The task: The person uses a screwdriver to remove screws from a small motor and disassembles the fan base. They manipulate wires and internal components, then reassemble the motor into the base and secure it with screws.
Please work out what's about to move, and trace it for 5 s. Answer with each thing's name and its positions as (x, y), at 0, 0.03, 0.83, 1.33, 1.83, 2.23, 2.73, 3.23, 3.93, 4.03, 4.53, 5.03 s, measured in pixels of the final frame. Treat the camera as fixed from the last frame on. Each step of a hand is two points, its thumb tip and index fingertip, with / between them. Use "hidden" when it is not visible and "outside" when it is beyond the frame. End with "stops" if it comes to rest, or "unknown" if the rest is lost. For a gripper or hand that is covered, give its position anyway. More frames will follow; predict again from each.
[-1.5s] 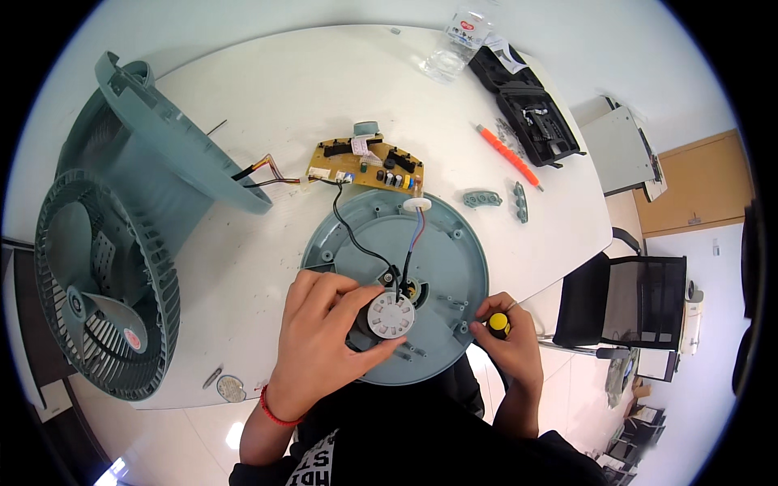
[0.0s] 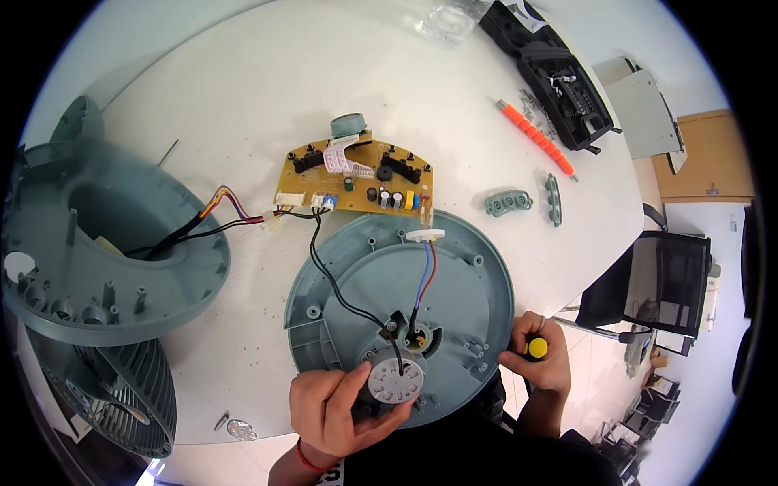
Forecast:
black and yellow screwdriver: (536, 347) (535, 348) (536, 348) (535, 345) (536, 345) (535, 343) (535, 343) (536, 344) (536, 342) (536, 342) (553, 363) (663, 295)
left hand: (401, 391)/(363, 367) (402, 391)/(363, 367) (398, 396)/(361, 360) (395, 398)/(353, 368) (394, 397)/(353, 368) (401, 396)/(352, 365) (401, 394)/(357, 369) (398, 394)/(363, 368) (379, 420)/(336, 377) (369, 419)/(332, 378) (335, 382)/(314, 351) (328, 379)/(314, 348)
right hand: (496, 359)/(522, 351) (496, 359)/(523, 351) (497, 361)/(522, 350) (497, 360)/(522, 350) (497, 361)/(522, 350) (497, 359)/(523, 348) (498, 359)/(522, 348) (498, 360)/(523, 349) (499, 360)/(522, 347) (499, 361)/(522, 347) (539, 378)/(545, 358) (693, 316)/(682, 300)

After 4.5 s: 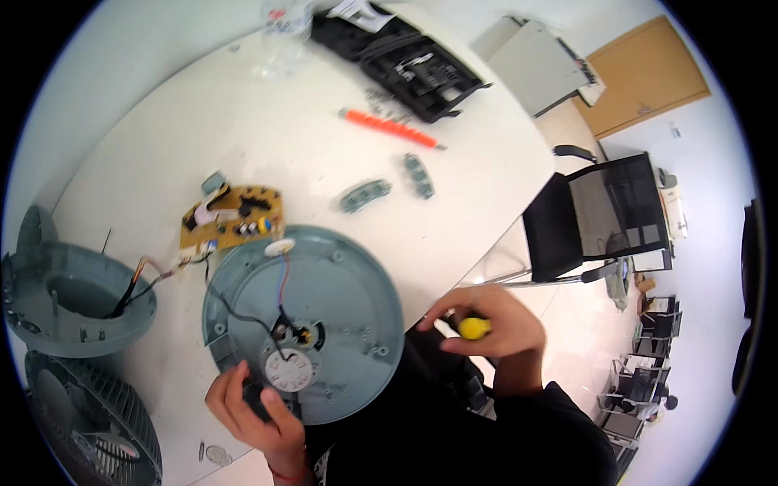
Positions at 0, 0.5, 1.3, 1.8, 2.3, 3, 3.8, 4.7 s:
black and yellow screwdriver: (470, 327) (577, 220) (488, 167) (491, 177) (502, 189) (523, 257) (521, 243) (525, 259)
left hand: (264, 388)/(244, 366) (267, 390)/(249, 366) (259, 393)/(245, 369) (260, 392)/(246, 368) (265, 395)/(250, 373) (403, 242)/(411, 215) (409, 218)/(416, 203) (375, 211)/(380, 196)
right hand: (461, 346)/(459, 325) (627, 229)/(606, 217) (493, 157)/(499, 163) (502, 172)/(506, 176) (532, 188)/(521, 191) (576, 253)/(552, 250) (567, 241)/(546, 239) (572, 259)/(550, 256)

